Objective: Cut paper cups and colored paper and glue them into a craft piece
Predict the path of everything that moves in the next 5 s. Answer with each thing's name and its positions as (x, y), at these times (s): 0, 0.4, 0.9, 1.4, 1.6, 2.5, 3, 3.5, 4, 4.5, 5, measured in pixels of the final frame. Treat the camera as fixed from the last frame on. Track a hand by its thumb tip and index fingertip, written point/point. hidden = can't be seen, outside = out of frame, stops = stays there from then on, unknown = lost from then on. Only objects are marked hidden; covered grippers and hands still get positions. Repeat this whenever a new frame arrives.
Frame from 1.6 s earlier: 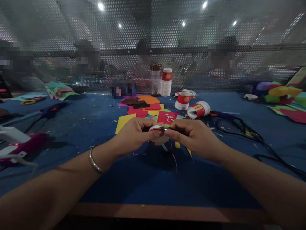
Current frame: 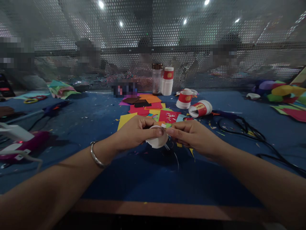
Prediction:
white paper cup bottom: (157, 137) (158, 129) (165, 135) (158, 122) (157, 120) (159, 123) (159, 121) (157, 136) (159, 142) (158, 130) (159, 131)
small dark thread snips: (172, 128) (173, 125) (174, 121) (175, 123) (175, 124) (176, 126) (175, 126) (175, 128) (174, 125) (174, 125) (172, 127)
left hand: (168, 134)/(158, 140) (167, 129)/(162, 131) (167, 128)/(165, 129) (163, 134)/(163, 116) (162, 132)/(162, 113) (160, 134)/(168, 118) (161, 132)/(166, 115) (165, 133)/(162, 138) (171, 142)/(165, 145) (167, 130)/(164, 132) (167, 133)/(164, 134)
right hand: (163, 130)/(176, 142) (164, 125)/(174, 134) (167, 126)/(174, 132) (167, 124)/(170, 134) (166, 125)/(172, 135) (163, 131)/(175, 140) (165, 129)/(176, 139) (162, 133)/(171, 136) (164, 133)/(171, 139) (167, 127)/(169, 135) (166, 129)/(170, 135)

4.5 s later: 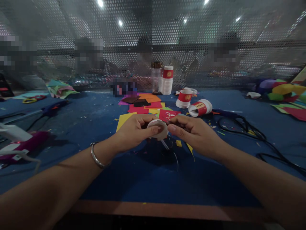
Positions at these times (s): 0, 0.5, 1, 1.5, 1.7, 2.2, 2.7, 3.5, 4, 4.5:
small dark thread snips: (174, 125) (171, 126) (174, 128) (175, 129) (175, 128) (175, 128) (176, 126) (181, 115) (182, 121) (176, 121)
left hand: (166, 129)/(163, 131) (166, 132)/(164, 133) (167, 136)/(165, 138) (173, 137)/(164, 142) (170, 136)/(166, 140) (174, 135)/(164, 141) (171, 135)/(168, 136) (168, 128)/(164, 127) (162, 123)/(161, 126) (163, 126)/(163, 128)
right hand: (166, 127)/(168, 135) (165, 128)/(169, 134) (167, 133)/(170, 137) (166, 133)/(175, 140) (166, 131)/(175, 139) (168, 131)/(176, 139) (168, 128)/(180, 139) (172, 114)/(183, 127) (172, 123)/(183, 129) (170, 125)/(169, 128)

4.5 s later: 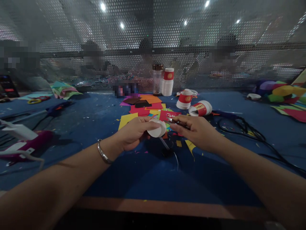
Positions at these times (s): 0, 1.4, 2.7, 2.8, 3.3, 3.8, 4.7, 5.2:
white paper cup bottom: (157, 128) (151, 129) (149, 148) stops
small dark thread snips: (176, 121) (183, 125) (194, 115) (194, 115) (194, 114) (190, 116) stops
black paper piece: hidden hidden (126, 133) (128, 135) (134, 138) stops
left hand: (163, 126)/(163, 129) (157, 129)/(157, 125) (136, 131)/(131, 127) (138, 130)/(133, 128) (139, 121)/(140, 117) (146, 118)/(143, 115) (149, 116)/(150, 114) (151, 112)/(149, 113)
right hand: (170, 125)/(169, 128) (173, 129)/(178, 133) (184, 118)/(188, 121) (184, 118)/(188, 120) (184, 118)/(189, 122) (182, 119)/(187, 120) stops

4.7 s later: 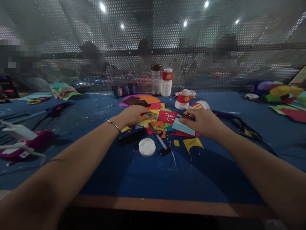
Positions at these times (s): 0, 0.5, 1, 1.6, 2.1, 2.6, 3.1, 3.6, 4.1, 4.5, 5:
purple paper sheet: hidden hidden hidden hidden hidden hidden hidden (154, 104) (149, 109) (146, 112) (148, 107)
light green paper sheet: hidden hidden hidden hidden hidden hidden hidden (142, 115) (136, 122) (136, 122) (141, 119)
left hand: (147, 116)/(148, 114) (150, 112)/(148, 113) (152, 120)/(154, 107) (148, 109)/(153, 110) (152, 107)/(153, 106) (151, 110)/(155, 108) (155, 102)/(155, 101) (149, 94)/(150, 94) (150, 115)/(156, 104) (149, 121)/(151, 110) (144, 111)/(149, 110)

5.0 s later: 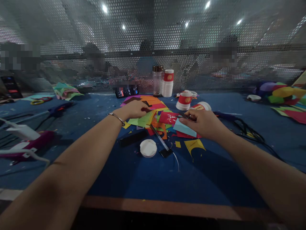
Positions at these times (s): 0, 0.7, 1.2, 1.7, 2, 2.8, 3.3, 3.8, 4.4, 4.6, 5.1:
purple paper sheet: (150, 108) (154, 99) (164, 103) (164, 102) (164, 106) (161, 112) (162, 116) (164, 121) (165, 122) (169, 128) (172, 129)
light green paper sheet: (142, 119) hidden hidden hidden (138, 115) stops
left hand: (145, 112)/(150, 111) (147, 96)/(153, 97) (154, 102)/(164, 106) (155, 108)/(159, 109) (154, 106)/(155, 103) (164, 113)/(160, 111) (166, 116)/(162, 114) (170, 121)/(165, 120) (170, 121)/(165, 122) (174, 126)/(173, 122) (178, 127)/(175, 124)
right hand: (179, 120)/(184, 122) (175, 115)/(176, 119) (177, 111)/(184, 121) (180, 109)/(186, 119) (177, 113)/(181, 119) (175, 116)/(178, 122) (174, 115)/(181, 125) (173, 118)/(177, 126) (172, 118)/(178, 126) (170, 124)/(175, 125) (172, 119)/(175, 125)

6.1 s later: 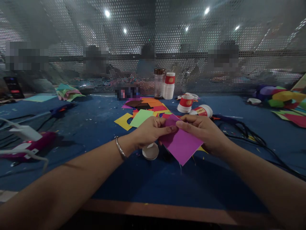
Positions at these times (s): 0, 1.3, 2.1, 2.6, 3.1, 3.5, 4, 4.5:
small dark thread snips: hidden (178, 122) (178, 129) (178, 122) (192, 110) (185, 115) hidden hidden
purple paper sheet: (181, 139) (132, 128) (128, 127) stops
narrow purple paper strip: hidden hidden (168, 125) (167, 119) (175, 119) (163, 136) (168, 132) (175, 136)
left hand: (184, 130)/(177, 134) (138, 118)/(136, 112) (164, 123)/(169, 119) (164, 115)/(166, 114) (172, 122)/(169, 119) (176, 132)/(175, 132) (172, 125)/(167, 127) (180, 129)/(172, 130)
right hand: (174, 123)/(177, 130) (174, 122)/(180, 130) (168, 134)/(175, 137) (171, 126)/(178, 129) (180, 115)/(187, 117) (173, 120)/(181, 125) (181, 110)/(180, 124) (178, 115)/(185, 131)

